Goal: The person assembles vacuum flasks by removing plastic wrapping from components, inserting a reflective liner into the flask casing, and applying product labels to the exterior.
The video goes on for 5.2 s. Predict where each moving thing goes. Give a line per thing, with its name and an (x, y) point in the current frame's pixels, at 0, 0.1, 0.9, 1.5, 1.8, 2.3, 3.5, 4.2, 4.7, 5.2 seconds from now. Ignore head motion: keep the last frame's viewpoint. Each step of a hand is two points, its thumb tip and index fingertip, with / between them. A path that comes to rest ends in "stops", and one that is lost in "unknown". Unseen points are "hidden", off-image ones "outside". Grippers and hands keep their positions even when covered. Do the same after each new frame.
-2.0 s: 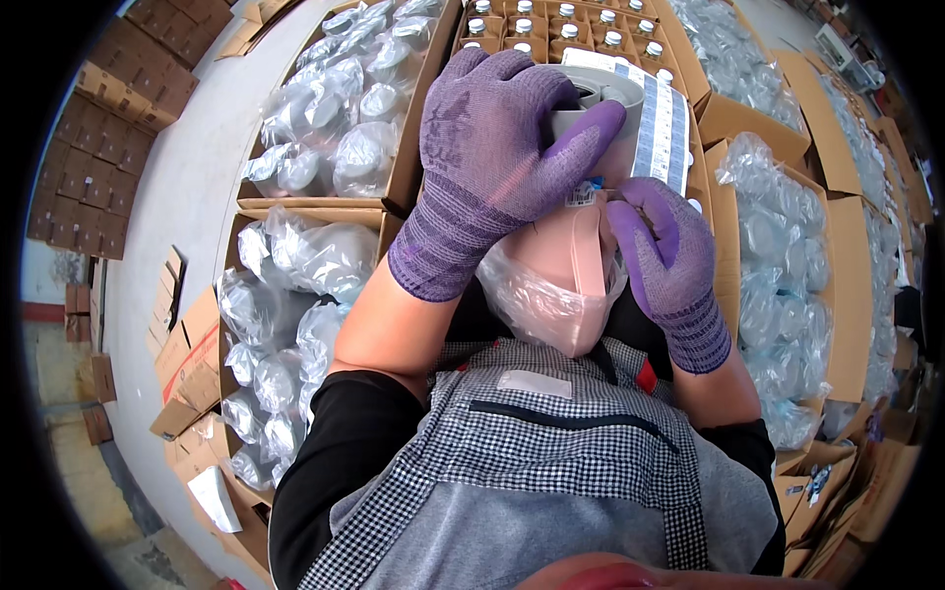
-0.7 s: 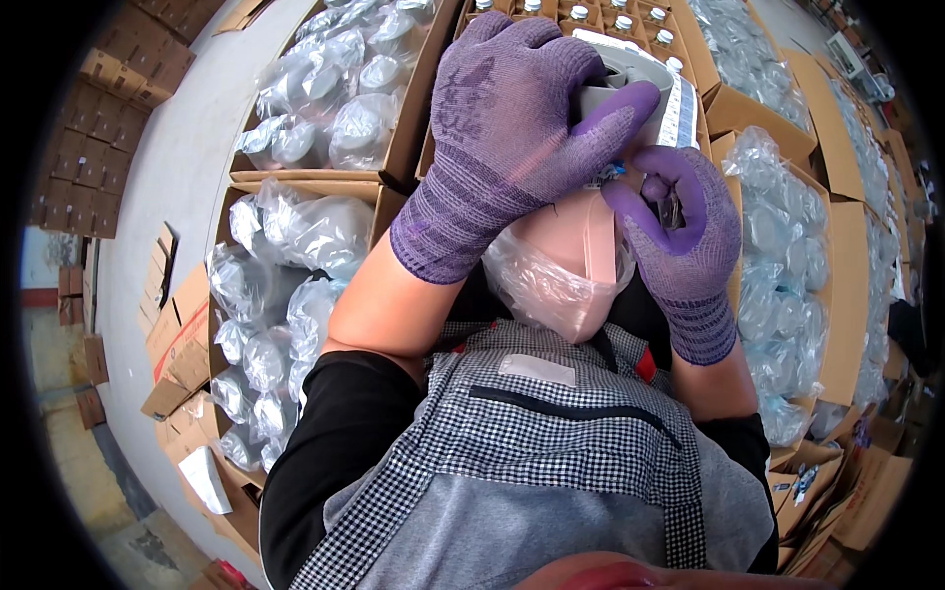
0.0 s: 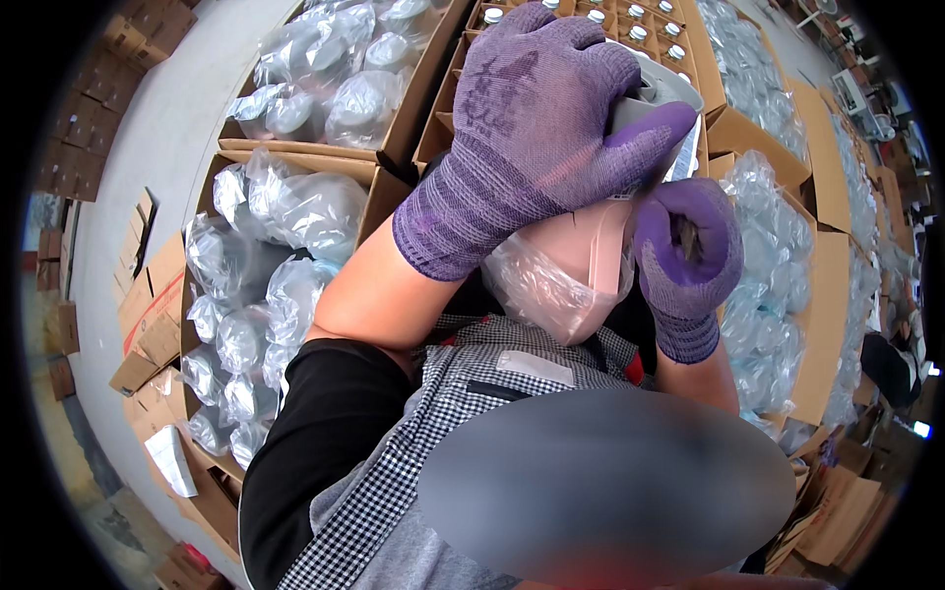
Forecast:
pink flask with grey base: (583, 218) (583, 217) (583, 222) (580, 218) (586, 189) (569, 176) (595, 144) stops
clear plastic bag of pink flask: (549, 295) (549, 295) (546, 296) (544, 295) (555, 287) (650, 287) (662, 235) stops
small blue sticker: (628, 190) (623, 188) (633, 194) (619, 206) (758, 252) (658, 246) hidden hidden hidden hidden
small metal scraper blade: (687, 239) (695, 241) (685, 239) (673, 255) (788, 275) hidden (653, 121) (662, 83) (685, 88) (679, 91)
sheet of labels: (687, 155) (687, 155) (687, 155) (687, 155) (687, 155) (687, 155) (638, 121) (681, 113) (672, 100) (671, 107)
left hand: (674, 128)/(638, 90) (672, 127)/(636, 89) (686, 127)/(637, 96) (679, 121)/(628, 91) (654, 105)/(626, 77) (604, 70)/(596, 59) (598, 65)/(575, 54) (637, 70)/(632, 66) (627, 86)/(643, 66) (622, 77)/(636, 64)
right hand: (634, 210)/(657, 192) (639, 219)/(668, 197) (633, 214)/(661, 195) (623, 236)/(628, 214) (754, 257)/(760, 252) (652, 245)/(650, 252) (644, 110)/(637, 114) (649, 81)/(656, 66) (667, 77)/(665, 83) (660, 76)/(666, 74)

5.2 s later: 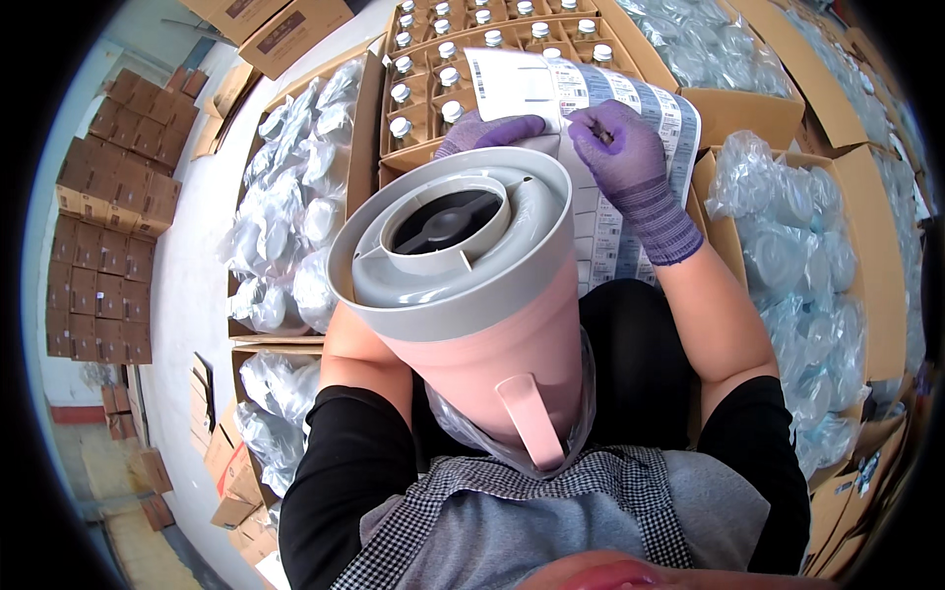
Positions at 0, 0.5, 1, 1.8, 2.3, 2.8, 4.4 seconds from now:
pink flask with grey base: (487, 313) (487, 313) (496, 328) (513, 338) (502, 337) (514, 345) (694, 405)
clear plastic bag of pink flask: (524, 450) (524, 450) (550, 459) (532, 463) (527, 468) (521, 476) (652, 387)
small metal scraper blade: (601, 133) (792, 165) (683, 303) (652, 244) (678, 217) (629, 189) (595, 160)
sheet of labels: (598, 162) (534, 220) stops
blue and white barcode label: (569, 100) (712, 103) (507, 406) (506, 348) (486, 342) (498, 356) hidden
left hand: (524, 161)/(535, 131) (386, 72)/(416, 64) (479, 544)/(405, 396) (459, 364)/(438, 356) (420, 351)/(398, 286) (501, 333)/(403, 229) (549, 547)/(535, 512)
right hand: (567, 130)/(577, 117) (774, 159)/(729, 126) (541, 400)/(517, 263) (558, 311)/(572, 205) (612, 257)/(619, 171) (615, 161)/(591, 156) (813, 389)/(794, 364)

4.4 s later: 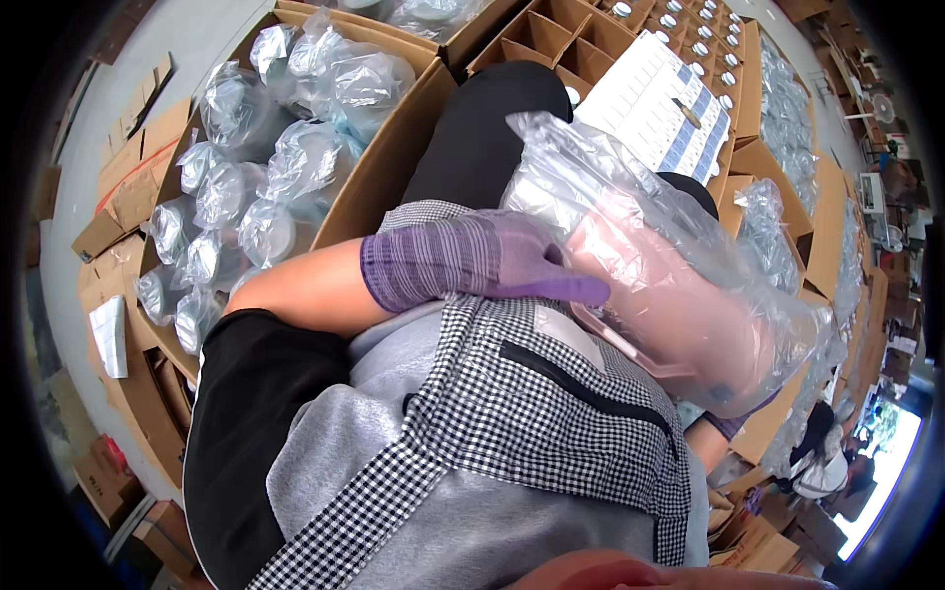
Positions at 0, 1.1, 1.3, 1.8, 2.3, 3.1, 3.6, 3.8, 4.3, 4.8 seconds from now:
pink flask with grey base: (672, 295) (180, 190) (217, 197) (266, 124) (269, 137) (269, 137) (269, 137) hidden hidden hidden
clear plastic bag of pink flask: (642, 265) (184, 186) (218, 203) (266, 124) (269, 137) (269, 137) (269, 137) hidden hidden hidden
beige flask casing: hidden hidden (302, 52) (302, 52) (302, 52) (297, 47) outside outside (698, 129) (656, 121)
clear plastic bag of beige flask: hidden hidden (302, 52) (302, 52) (302, 52) (297, 50) outside outside (723, 135) (603, 191)
round grey screw base: hidden hidden hidden hidden hidden (292, 32) hidden hidden (739, 71) (699, 58)
left hand: (600, 298)/(544, 287) (184, 241)/(179, 221) (201, 233)/(196, 211) (262, 163)/(265, 149) (241, 142)/(243, 145) (277, 88)/(271, 80) (183, 60)/(172, 36) (427, 33)/outside outside outside/(679, 38)
right hand: (742, 358)/(731, 335) (311, 67)/(307, 58) (305, 110)/(307, 112) (487, 44)/(472, 39) (534, 86)/(519, 64) (513, 97)/(504, 70) outside outside (758, 165)/(807, 120) (659, 283)/(643, 246)

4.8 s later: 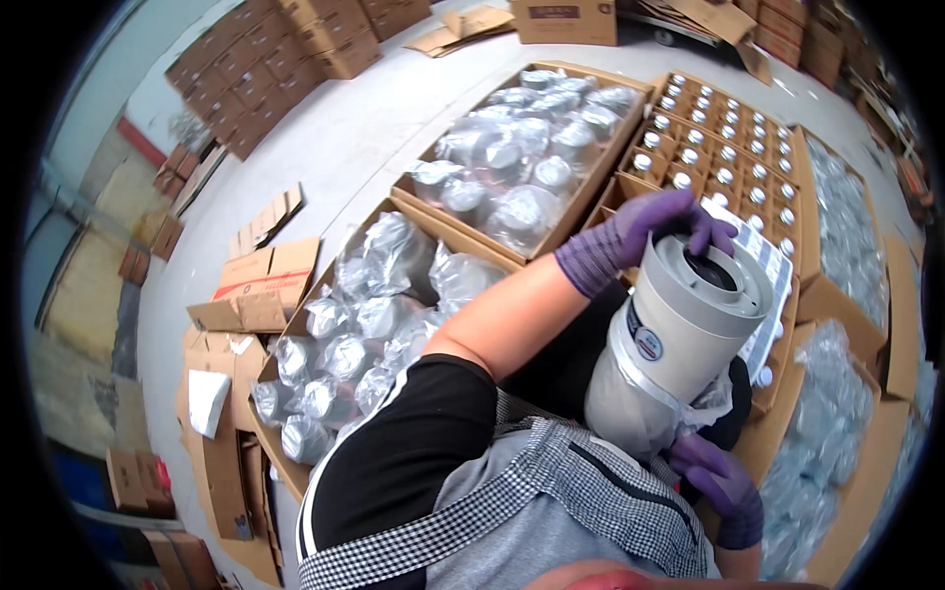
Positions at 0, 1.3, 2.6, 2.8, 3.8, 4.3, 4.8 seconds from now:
beige flask casing: (672, 347) (718, 370) (723, 373) (723, 373) (723, 373) (723, 373) (713, 389)
clear plastic bag of beige flask: (650, 395) (665, 411) stops
round grey screw base: (709, 273) (778, 333) (738, 192) (777, 190) hidden hidden hidden
reflective silver liner: hidden hidden (662, 292) (666, 281) (681, 235) (868, 274) (776, 296)
dark quality sticker with round logo: (644, 333) hidden hidden (685, 415) (685, 415) (685, 415) (699, 401)
left hand: (689, 191)/(693, 256) (632, 359)/(728, 310) (755, 221)/(752, 200) (794, 234)/(774, 201) (703, 194)/(713, 172) (778, 322)/(789, 197) (757, 400)/(774, 207)
right hand: (694, 470)/(686, 436) (827, 385)/(825, 264) (756, 215)/(756, 198) (773, 208)/(791, 174) (736, 319)/(752, 289) unknown

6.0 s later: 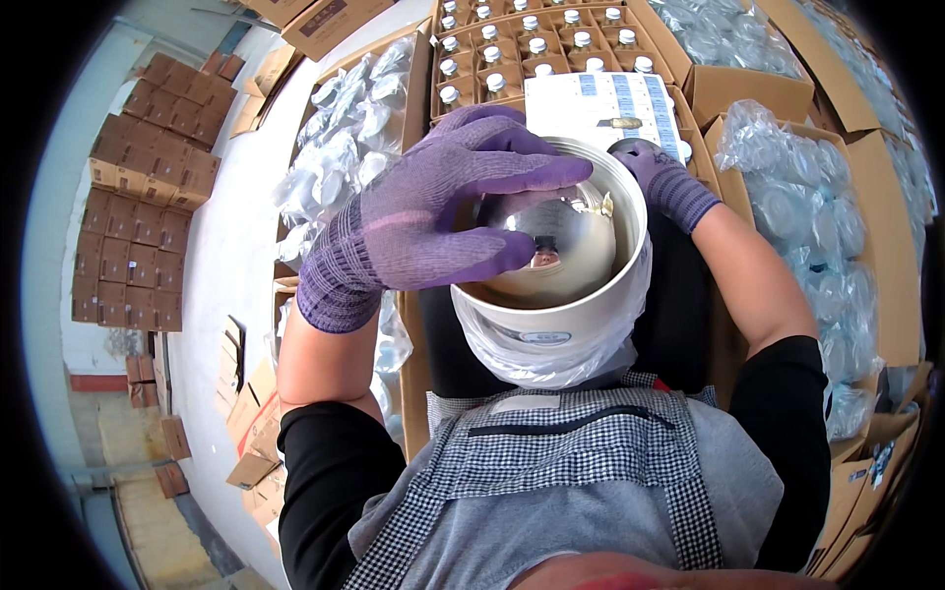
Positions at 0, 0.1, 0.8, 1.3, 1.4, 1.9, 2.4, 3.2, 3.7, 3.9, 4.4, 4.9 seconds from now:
beige flask casing: (554, 288) (560, 277) (556, 308) (583, 279) (591, 284) (598, 353) (556, 267) (571, 275) (527, 297) (569, 292) (565, 320) (616, 307)
clear plastic bag of beige flask: (554, 357) (554, 357) (554, 357) (554, 357) (554, 357) (554, 357) (554, 357) (554, 357) (554, 357) (554, 357) (554, 357) (602, 328)
round grey screw base: (628, 152) (625, 138) (534, 196) (583, 176) (611, 158) (623, 163) (552, 165) (580, 166) (494, 208) (612, 168) (613, 176) (673, 227)
dark quality sticker with round logo: (532, 335) (536, 316) (529, 341) (576, 307) (591, 290) (570, 282) (546, 274) (556, 274) (514, 292) (579, 270) (622, 300) (660, 328)
left hand: (509, 259)/(565, 172) (530, 255)/(573, 164) (454, 331)/(512, 189) (601, 261)/(564, 162) (621, 191)/(573, 153) (665, 198)/(614, 152) (486, 154)/(509, 141) (580, 192)/(576, 123) (435, 166)/(483, 161) (558, 197)/(588, 160) (601, 237)/(591, 183) (577, 220)/(586, 185)
right hand: (626, 185)/(617, 153) (622, 165)/(617, 127) (650, 91)/(569, 72) (614, 103)/(550, 109) (603, 155)/(587, 125) (639, 147)/(571, 133) (595, 108)/(541, 98) (611, 99)/(558, 102) (571, 206)/(527, 181) (634, 105)/(591, 97) (595, 88)/(542, 111) (708, 281)/(703, 225)

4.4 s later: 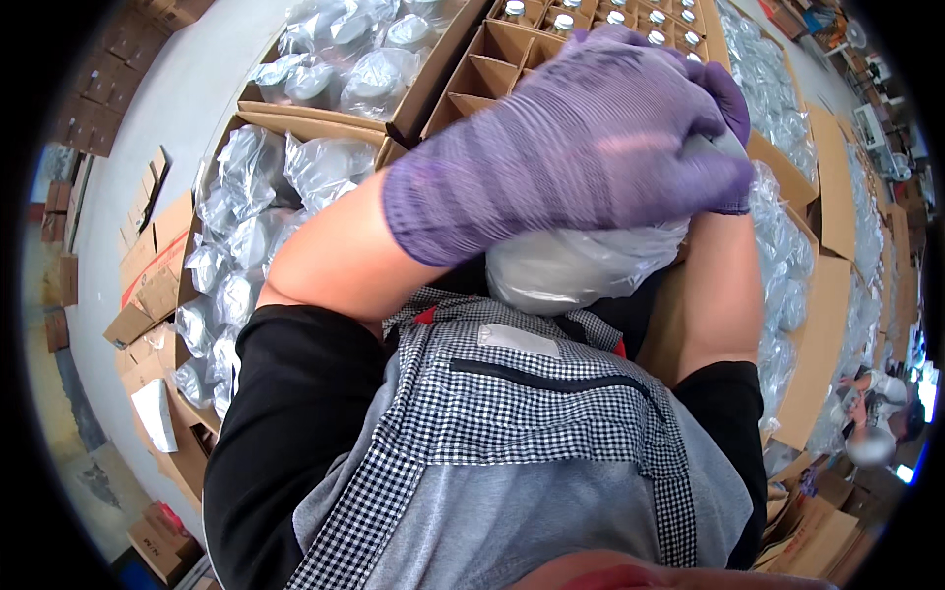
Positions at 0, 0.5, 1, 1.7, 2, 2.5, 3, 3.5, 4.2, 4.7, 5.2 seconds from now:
small metal scraper blade: hidden (608, 108) (608, 108) (640, 111) (647, 112) (654, 113) (610, 262) (655, 184) (660, 224) hidden hidden
beige flask casing: (598, 236) (633, 248) (644, 304) (627, 239) (688, 209) (657, 159) (609, 162) (619, 184) (612, 186) (622, 184) (606, 162)
clear plastic bag of beige flask: (576, 265) (568, 267) (564, 292) (590, 277) (641, 272) (632, 221) (535, 243) (606, 239) stops
round grey screw base: (716, 140) (750, 201) (762, 325) (679, 177) (719, 129) (682, 78) (666, 83) (686, 99) (683, 101) (690, 109) (648, 77)
dark quality sticker with round logo: (665, 239) (680, 281) (639, 376) (597, 274) (662, 231) (631, 161) (603, 152) (618, 161) (604, 171) (537, 230) (655, 249)
left hand: (712, 173)/(710, 132) (626, 160)/(652, 137) (663, 219)/(696, 188) (625, 89)/(654, 80) (680, 211)/(688, 108) (662, 105)/(644, 68) (667, 80)/(633, 75) (687, 95)/(654, 80) (689, 100)/(650, 85) (695, 110)/(662, 88) (632, 51)/(611, 37)
right hand: (723, 78)/(674, 62) (772, 249)/(769, 213) (783, 349)/(767, 317) (681, 194)/(685, 161) (696, 101)/(700, 85) (670, 117)/(669, 112) (611, 297)/(616, 249) (669, 200)/(667, 185) (640, 212)/(649, 194) (632, 289)/(673, 270) (641, 245)/(639, 263)

